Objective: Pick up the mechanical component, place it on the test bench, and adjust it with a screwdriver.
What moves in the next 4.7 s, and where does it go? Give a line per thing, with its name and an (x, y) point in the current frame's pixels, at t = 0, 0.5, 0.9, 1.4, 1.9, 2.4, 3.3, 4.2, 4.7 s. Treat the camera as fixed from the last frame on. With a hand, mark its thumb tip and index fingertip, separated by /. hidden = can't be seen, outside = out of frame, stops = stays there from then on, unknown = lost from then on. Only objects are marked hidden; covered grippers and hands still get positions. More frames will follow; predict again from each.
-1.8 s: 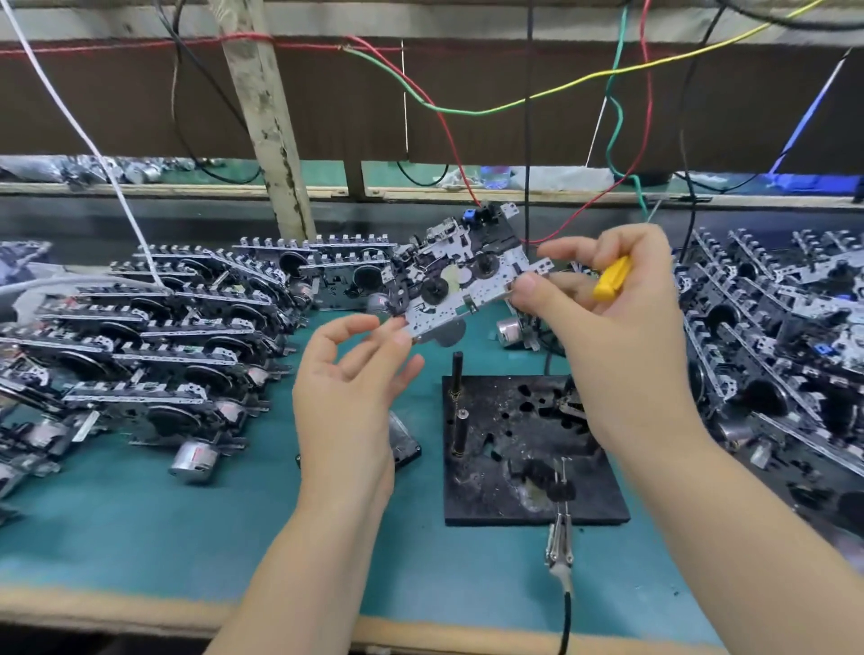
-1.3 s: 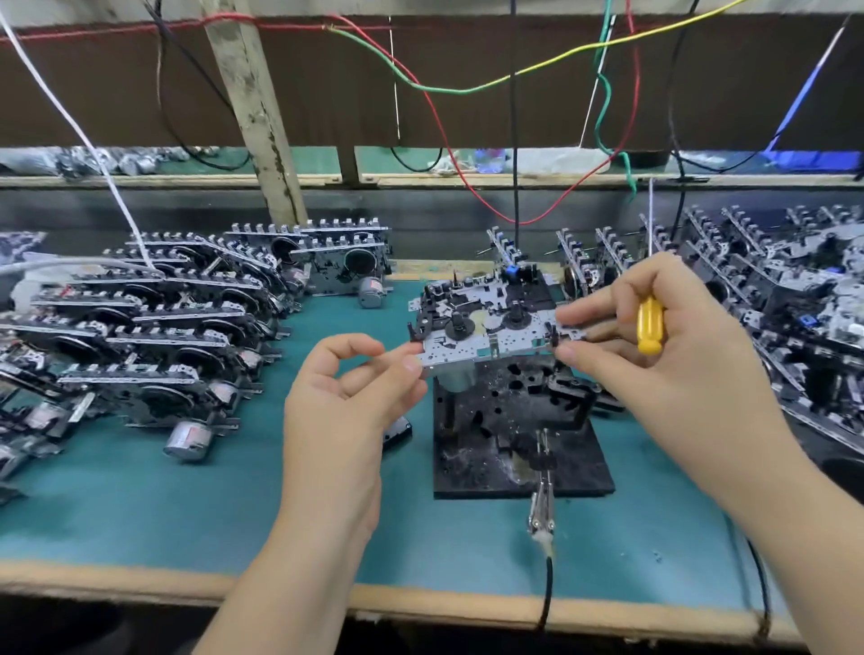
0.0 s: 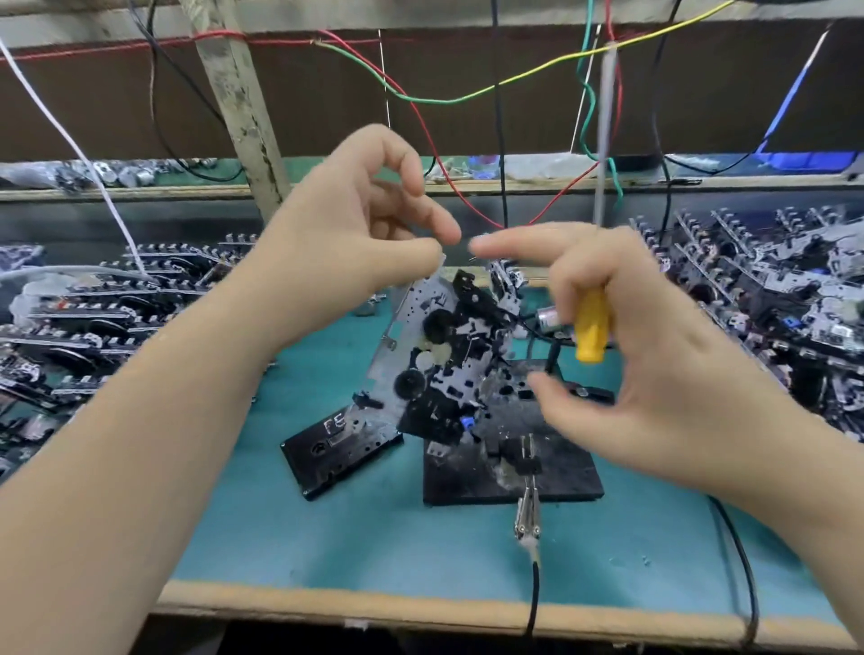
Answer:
metal cassette deck mechanism: (439, 358) (464, 401) (473, 406) (510, 364) (490, 369) (503, 366) (508, 365) (506, 370) (512, 380)
yellow-handled screwdriver: (593, 304) (495, 330) (488, 308) (560, 322) (533, 328) (562, 321) (590, 309) (589, 333) (618, 301)
black cassette tape marked FE: (342, 444) (342, 444) (342, 444) (342, 444) (342, 444) (342, 444) (342, 444) (360, 418) (521, 345)
left hand: (435, 255)/(416, 194) (456, 267)/(442, 220) (489, 269)/(474, 227) (465, 361)/(461, 283) (442, 422)/(448, 311) (450, 417)/(453, 294) (449, 414)/(446, 292) (335, 467)/(334, 408) (479, 360)/(494, 340)
right hand: (539, 375)/(550, 319) (559, 368)/(488, 362) (554, 391)/(491, 342) (522, 426)/(540, 329) (504, 416)/(522, 334) (555, 409)/(547, 332) (564, 414)/(569, 322) (565, 424)/(574, 349) (578, 360)/(601, 314)

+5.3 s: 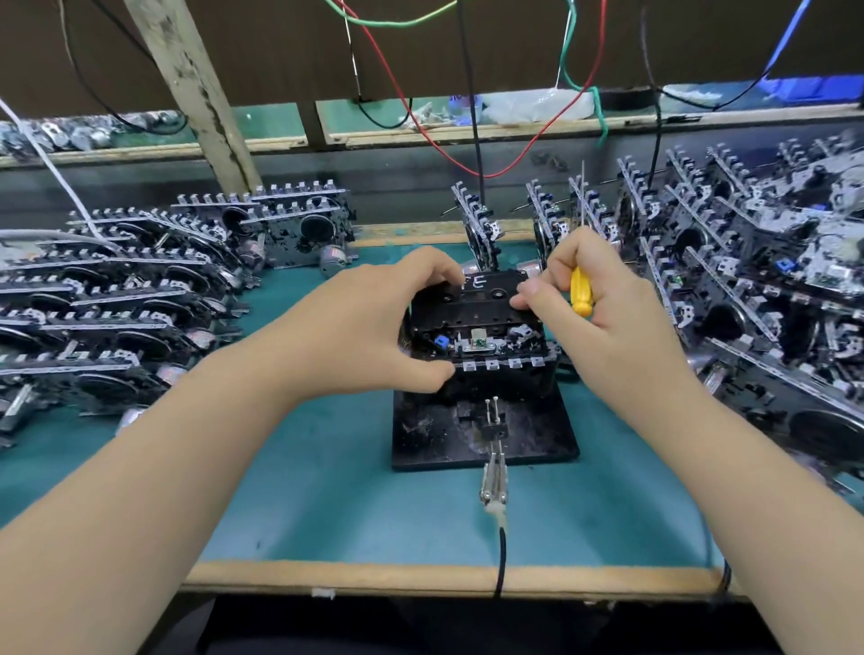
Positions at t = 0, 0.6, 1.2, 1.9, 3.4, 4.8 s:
yellow-handled screwdriver: (582, 281) (588, 301) (591, 316) (652, 209) (511, 229) (507, 220)
metal test probe clip with black cable: (494, 482) (495, 478) (487, 395) stops
left hand: (459, 372)/(465, 285) (512, 442)/(475, 325) (502, 446)/(467, 319) (514, 393)/(472, 321) (493, 388)/(469, 327) (498, 386)/(470, 327)
right hand: (528, 281)/(559, 295) (532, 296)/(568, 312) (531, 324)/(555, 329) (672, 158)/(577, 202) (479, 256)/(505, 236) (479, 244)/(484, 196)

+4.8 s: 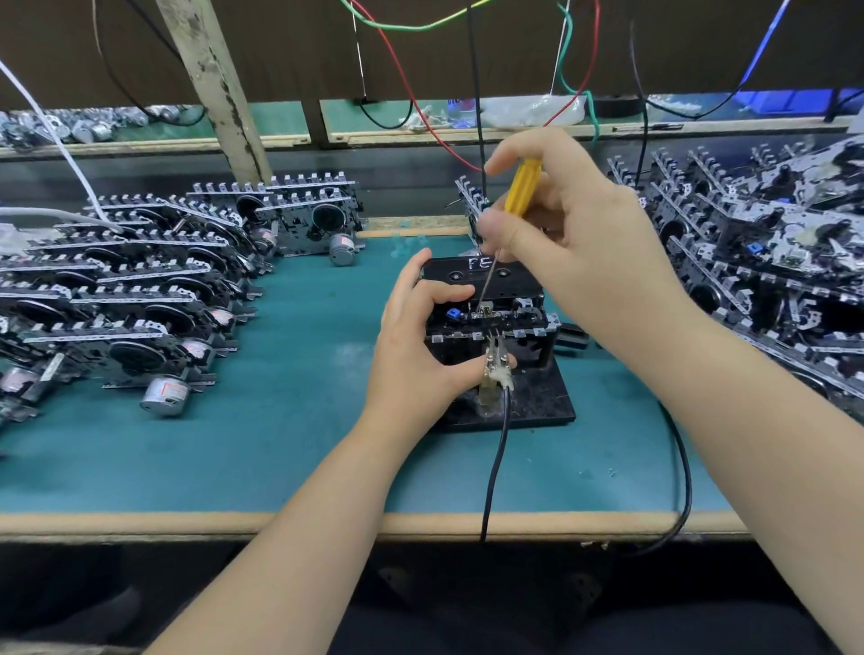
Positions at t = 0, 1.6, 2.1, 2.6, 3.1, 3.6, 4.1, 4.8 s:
metal cassette deck mechanism: (491, 319) (491, 318) (462, 328) (483, 324) stops
yellow-handled screwdriver: (517, 200) (504, 203) (476, 198) (509, 196) (502, 196) (499, 203) (508, 197) (630, 201)
black cassette tape marked FE: (479, 278) (481, 272) (452, 277) (476, 277) stops
metal test probe clip with black cable: (497, 362) (496, 340) (496, 368) (495, 363) stops
left hand: (502, 356)/(480, 299) (512, 353)/(499, 289) (508, 359)/(477, 287) (522, 369)/(474, 293) (523, 367)/(476, 293) (519, 371)/(477, 297) stops
right hand: (492, 221)/(497, 179) (490, 195)/(455, 165) (448, 202)/(433, 176) (477, 202)/(472, 164) (477, 204)/(463, 162) (485, 210)/(473, 183) (494, 194)/(466, 168) (573, 192)/(580, 217)

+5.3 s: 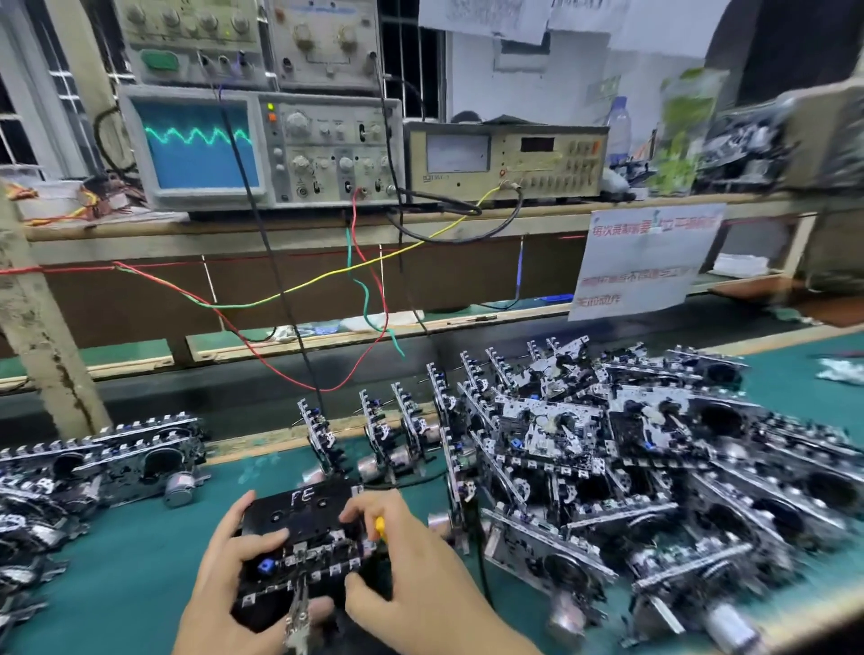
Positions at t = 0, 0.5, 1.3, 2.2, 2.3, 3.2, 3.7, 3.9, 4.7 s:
metal cassette deck mechanism: (304, 559) (305, 559) (338, 549) (178, 620) (195, 606) outside outside (201, 628) (333, 543)
yellow-handled screwdriver: (379, 527) (380, 531) (442, 516) (393, 515) (392, 515) (384, 525) (384, 527) (409, 508) (475, 511)
black cassette tape marked FE: (300, 512) (300, 514) (336, 509) hidden hidden hidden hidden hidden (331, 494)
metal test probe clip with black cable: (298, 621) (297, 617) outside stops
left hand: (329, 617)/(296, 526) (327, 619)/(305, 539) (368, 600)/(350, 471) (139, 556)/(242, 504) (177, 589)/(222, 492) (153, 629)/(241, 537) (168, 610)/(251, 551) (181, 580)/(254, 520) (368, 578)/(344, 451)
right hand: (342, 576)/(340, 524) (337, 579)/(343, 529) (421, 527)/(423, 522) (385, 505)/(394, 499) (378, 503)/(388, 496) (374, 514)/(378, 508) (375, 516)/(379, 509) (407, 491)/(411, 493) (456, 507)/(451, 528)

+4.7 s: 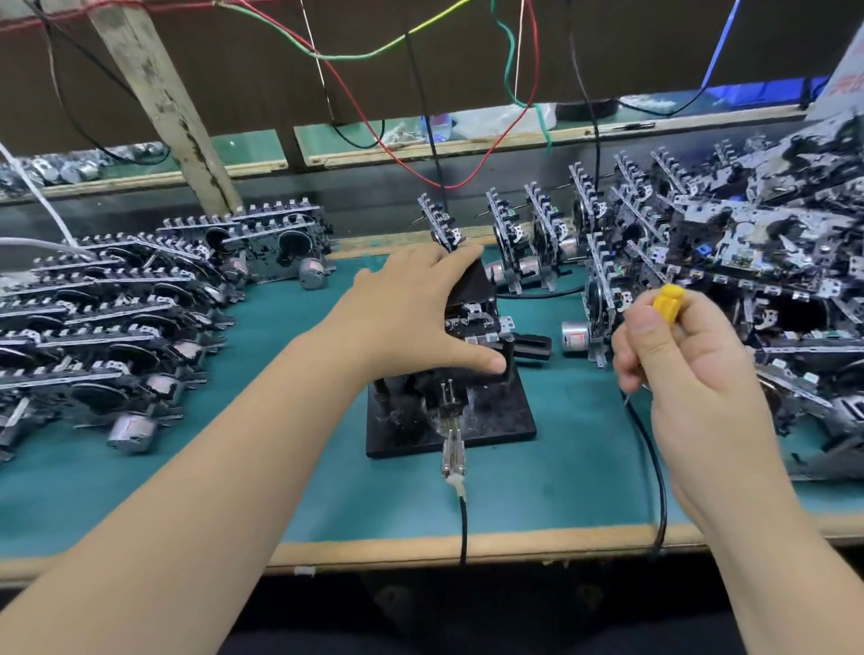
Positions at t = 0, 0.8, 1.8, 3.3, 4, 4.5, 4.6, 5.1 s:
metal cassette deck mechanism: (466, 331) (435, 338) (441, 348) (444, 339) stops
yellow-handled screwdriver: (664, 308) (523, 314) (521, 333) (515, 318) (515, 320) (516, 323) (517, 323) (517, 352)
black cassette tape marked FE: (466, 284) (433, 295) (435, 303) (436, 296) stops
metal test probe clip with black cable: (454, 454) (454, 454) (445, 386) (438, 380) stops
left hand: (504, 366)/(478, 244) (421, 372)/(421, 305) (430, 366)/(403, 293) (462, 387)/(435, 313) (469, 393)/(434, 311) stops
right hand: (637, 302)/(624, 324) (503, 346)/(479, 302) (470, 358)/(474, 301) (473, 361)/(488, 302) (473, 359)/(484, 299) (472, 361)/(484, 298) (473, 363)/(483, 299) (471, 383)/(493, 339)

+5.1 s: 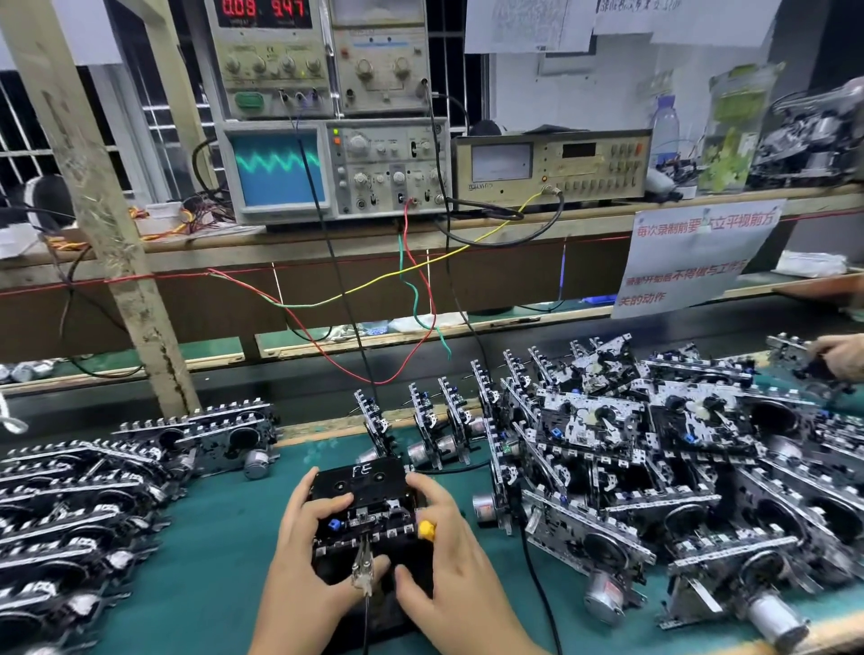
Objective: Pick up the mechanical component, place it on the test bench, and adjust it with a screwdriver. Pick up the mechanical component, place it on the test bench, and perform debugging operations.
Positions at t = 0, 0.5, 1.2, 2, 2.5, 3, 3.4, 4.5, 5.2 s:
metal cassette deck mechanism: (367, 521) (369, 522) (369, 523) (361, 521) (352, 515) (520, 440) (792, 342) hidden hidden
yellow-handled screwdriver: (427, 529) (430, 526) (443, 497) (440, 490) (382, 498) (618, 402) outside (271, 447) (252, 416)
black cassette tape marked FE: (362, 485) (362, 485) (362, 486) (369, 482) (254, 574) hidden hidden (240, 591) (240, 591)
metal test probe clip with black cable: (363, 565) (363, 565) (365, 564) (375, 638) stops
left hand: (393, 574)/(361, 499) (391, 574)/(362, 507) (392, 568)/(360, 501) (380, 484)/(363, 458) (255, 596)/(243, 584) (489, 432)/(469, 389) (757, 353)/(726, 312) (241, 442)/(236, 444) (222, 464)/(241, 447)
right hand: (392, 564)/(405, 520) (393, 561)/(414, 534) (391, 534)/(431, 505) (391, 536)/(427, 497) (393, 530)/(382, 497) (549, 456)/(604, 420) (798, 361)/(850, 329) (227, 495)/(276, 477) (243, 474)/(256, 430)

